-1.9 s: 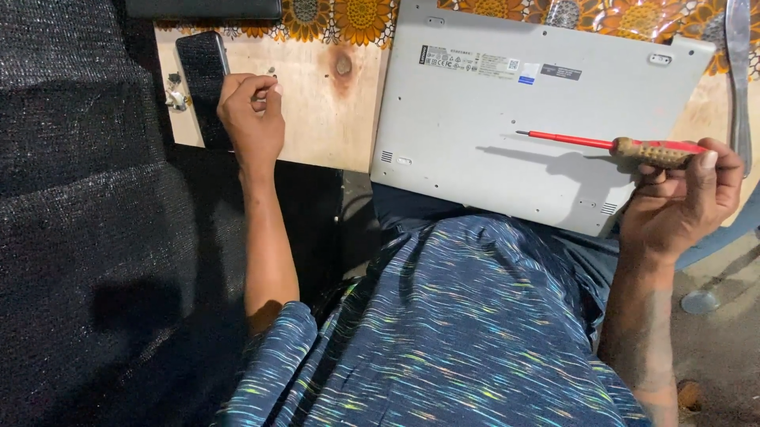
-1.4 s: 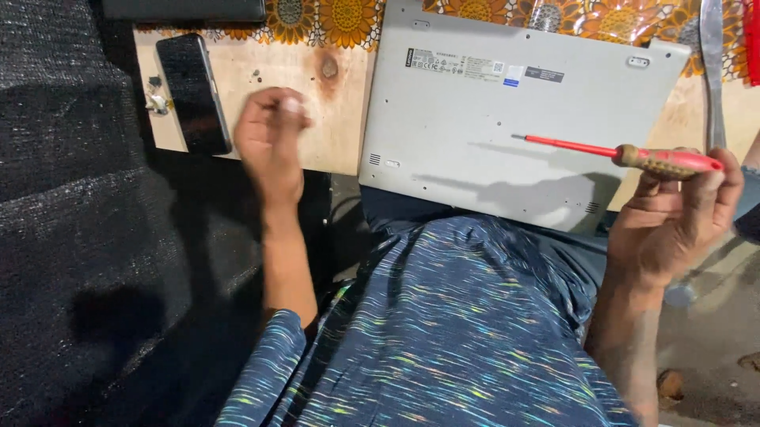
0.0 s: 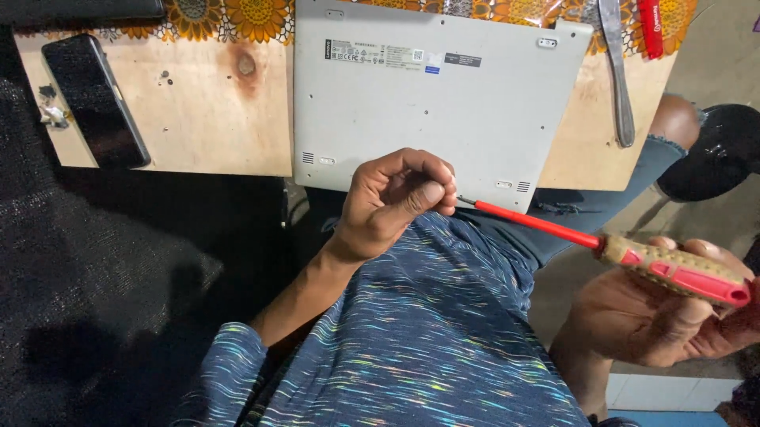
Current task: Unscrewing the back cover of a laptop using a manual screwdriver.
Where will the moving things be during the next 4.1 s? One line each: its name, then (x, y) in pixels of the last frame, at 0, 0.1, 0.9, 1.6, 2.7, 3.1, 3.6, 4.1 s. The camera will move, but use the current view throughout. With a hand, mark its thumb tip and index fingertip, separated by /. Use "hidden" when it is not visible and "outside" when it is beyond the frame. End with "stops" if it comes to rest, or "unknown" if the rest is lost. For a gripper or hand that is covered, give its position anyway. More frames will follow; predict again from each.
red screwdriver with tan grip: (608, 248) (605, 244) (580, 248) (564, 215) (583, 211) (591, 218) (582, 211) (595, 220)
tiny dark screw: (457, 197) (456, 193) (443, 184) (423, 176) (470, 165) (474, 171) (470, 161) (478, 168)
left hand: (438, 193)/(447, 182) (440, 195)/(449, 185) (436, 191)/(446, 181) (421, 187)/(427, 165) (466, 178)/(474, 160) (468, 179)/(474, 164) (467, 173)/(473, 154) (480, 198)/(486, 172)
right hand: (699, 305)/outside (693, 303)/outside (664, 312)/(728, 304) (639, 265)/(680, 245) (654, 250)/(690, 239) (663, 263)/(711, 251) (652, 256)/(696, 244) (662, 264)/(702, 257)

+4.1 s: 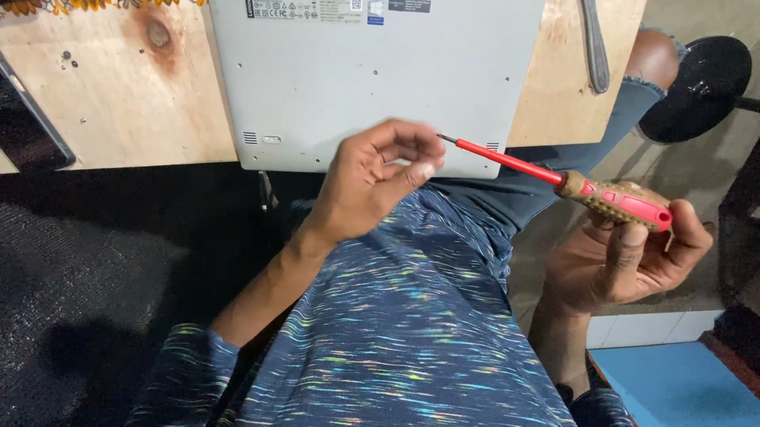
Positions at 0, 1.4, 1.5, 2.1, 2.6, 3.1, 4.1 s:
red screwdriver with tan grip: (565, 183) (574, 225) (571, 225) (566, 225) (545, 226) (535, 224) (490, 219)
tiny dark screw: (438, 135) (491, 168) (489, 168) (489, 167) (473, 170) (471, 170) (449, 169)
left hand: (434, 172)/(439, 141) (457, 165)/(469, 163) (457, 165)/(472, 160) (457, 164)/(472, 162) (457, 165)/(471, 163) (457, 165)/(469, 162) (459, 164)/(476, 160)
right hand: (637, 226)/(679, 214) (623, 274)/(663, 274) (620, 274)/(659, 274) (609, 277)/(653, 279) (583, 275)/(629, 281) (570, 280)/(613, 282) (522, 291)/(540, 280)

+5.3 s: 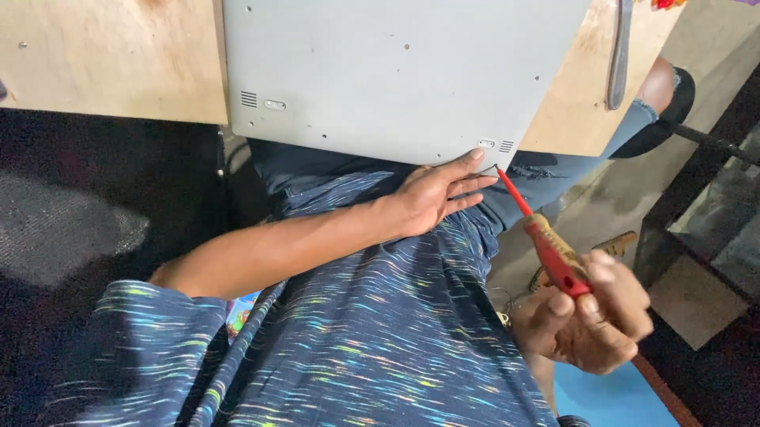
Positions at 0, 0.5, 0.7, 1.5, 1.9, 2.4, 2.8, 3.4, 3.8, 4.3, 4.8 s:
red screwdriver with tan grip: (536, 225) (534, 225) (533, 225) (533, 225) (530, 226) (527, 228) (524, 227) (521, 226) (521, 228) (546, 225) (549, 231)
right hand: (566, 305)/(595, 309) (560, 280)/(631, 337) (559, 292)/(590, 310) (558, 277)/(572, 296) (551, 301)/(583, 309) (543, 313)/(577, 309) (541, 283)/(562, 303) (530, 283)/(557, 303) (533, 271)/(554, 304) (561, 260)/(609, 299) (566, 270)/(610, 305)

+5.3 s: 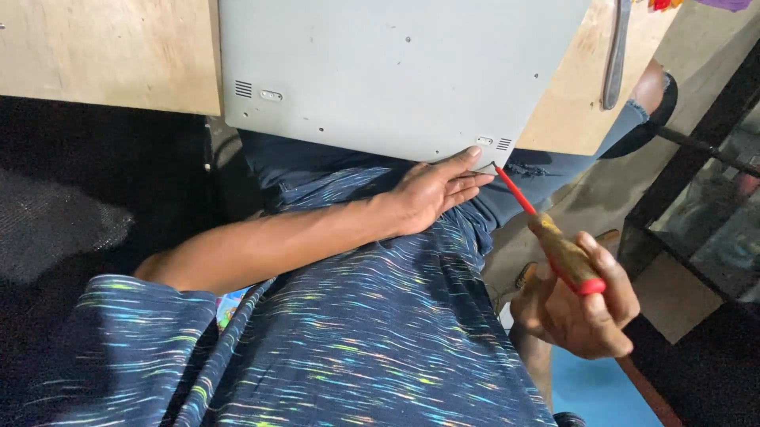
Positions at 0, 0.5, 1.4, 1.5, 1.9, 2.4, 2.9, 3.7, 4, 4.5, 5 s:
red screwdriver with tan grip: (541, 223) (524, 221) (537, 221) (541, 224) (544, 218) (542, 218) (541, 215) (536, 236) (531, 252) (528, 249) (508, 248)
left hand: (477, 155)/(486, 155) (474, 154)/(485, 154) (495, 208)/(506, 232) (484, 208)/(495, 220) outside outside outside (347, 125)/(360, 117) (356, 148)/(376, 140) stops
right hand: (555, 262)/(597, 300) (540, 277)/(561, 299) (548, 240)/(601, 283) (554, 242)/(609, 289) (558, 237)/(619, 274) (552, 236)/(611, 258) (547, 238)/(609, 254) (601, 314)/(710, 320) (596, 329)/(700, 347) (598, 325)/(698, 336) (558, 310)/(647, 341)

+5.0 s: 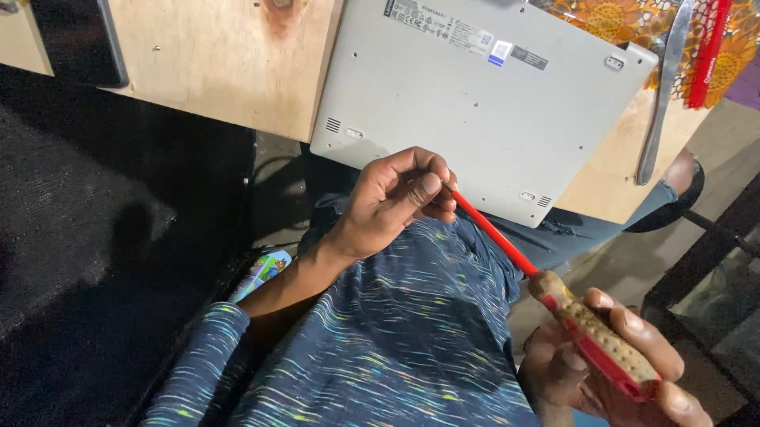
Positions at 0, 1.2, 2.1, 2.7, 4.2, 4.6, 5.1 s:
red screwdriver with tan grip: (546, 285) (559, 236) (683, 249) (662, 226) (660, 180) (654, 190) (663, 186)
tiny dark screw: (445, 184) (444, 174) (603, 165) (578, 154) (583, 147) stops
left hand: (436, 185)/(449, 182) (435, 189)/(448, 167) (474, 203)/(493, 179) (499, 212)/(545, 163) (504, 207)/(548, 162) stops
right hand: (587, 345)/(668, 379) (614, 282)/(655, 270) (724, 300)/(747, 301) (696, 277)/(743, 294) (702, 234)/(727, 222) (706, 232)/(718, 246) (702, 226)/outside

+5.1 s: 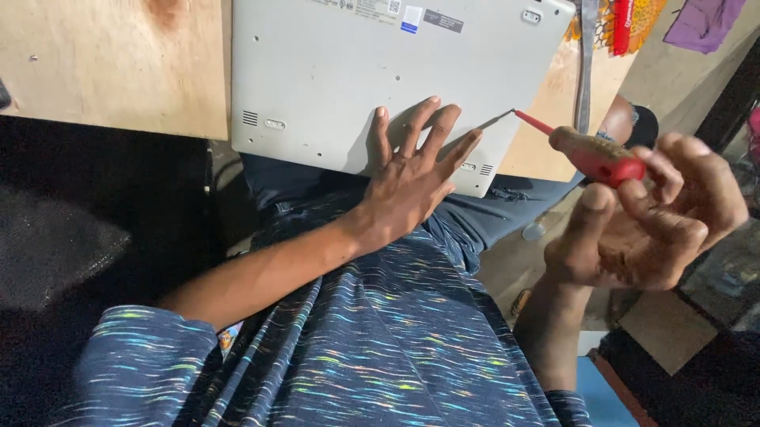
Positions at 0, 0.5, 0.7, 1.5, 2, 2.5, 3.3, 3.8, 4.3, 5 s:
red screwdriver with tan grip: (568, 141) (568, 145) (566, 143) (574, 137) (579, 141) (580, 178) (525, 148) (480, 131) (470, 136) (466, 137)
left hand: (449, 183)/(479, 130) (449, 184)/(480, 130) (449, 183)/(481, 129) (452, 182)/(481, 131) (451, 182)/(483, 129) (458, 137)/(463, 102) (281, 82)/(280, 60) outside outside outside
right hand: (616, 179)/(694, 223) (607, 168)/(633, 188) (609, 194)/(635, 181) (602, 163)/(651, 180) (613, 181)/(665, 191) (655, 241)/(721, 253) (602, 179)/(639, 181) (541, 155)/(559, 150) (533, 151)/(544, 149) (530, 154)/(539, 150)

